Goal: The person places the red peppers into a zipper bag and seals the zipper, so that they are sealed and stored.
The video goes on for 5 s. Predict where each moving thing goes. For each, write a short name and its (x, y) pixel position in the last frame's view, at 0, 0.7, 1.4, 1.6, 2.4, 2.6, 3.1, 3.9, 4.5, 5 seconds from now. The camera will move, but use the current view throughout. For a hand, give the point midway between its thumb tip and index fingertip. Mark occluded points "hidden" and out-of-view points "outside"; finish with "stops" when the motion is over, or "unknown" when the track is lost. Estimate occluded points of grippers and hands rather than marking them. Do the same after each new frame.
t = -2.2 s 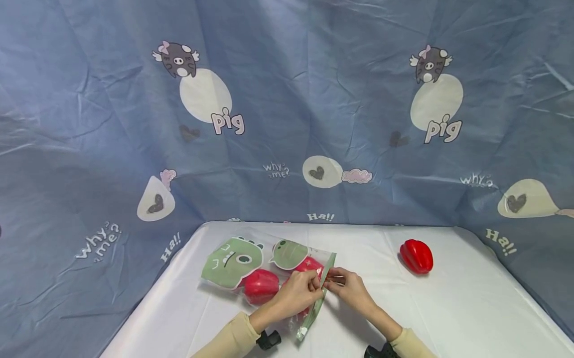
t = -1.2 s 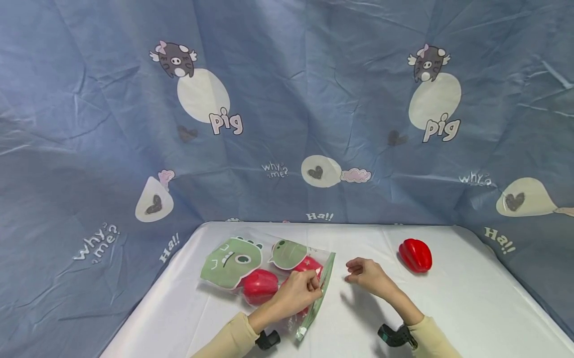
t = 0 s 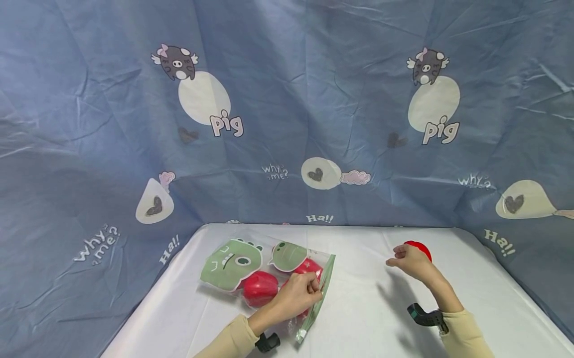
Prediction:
red bell pepper: (416, 255) (413, 257) (414, 258) (414, 258) (414, 258) (414, 258) (412, 256) (404, 254) (392, 253) (374, 254)
right hand: (385, 258) (409, 247) (416, 251) (416, 254) (415, 263) (414, 263) (413, 261) (407, 255) (393, 253) (375, 254)

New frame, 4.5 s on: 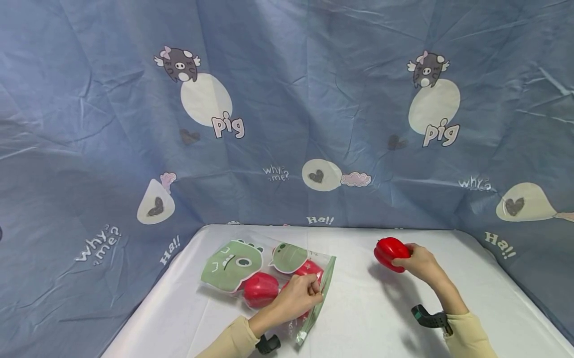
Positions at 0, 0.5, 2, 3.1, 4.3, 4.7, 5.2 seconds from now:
red bell pepper: (393, 255) (375, 256) (344, 282) (332, 282) (320, 277) (316, 276) (312, 275)
right hand: (393, 255) (376, 256) (346, 281) (331, 283) (324, 279) (325, 280) (321, 283)

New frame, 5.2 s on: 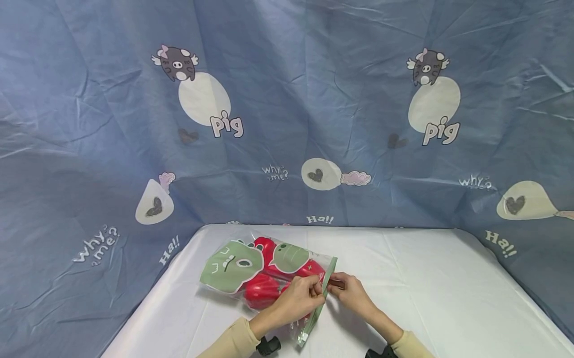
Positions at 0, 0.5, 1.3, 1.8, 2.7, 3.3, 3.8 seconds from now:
left hand: (317, 297) (317, 297) (317, 300) (298, 332) (303, 339) (308, 353) unknown
right hand: (321, 283) (325, 279) (331, 280) (327, 297) (305, 338) (318, 295) unknown

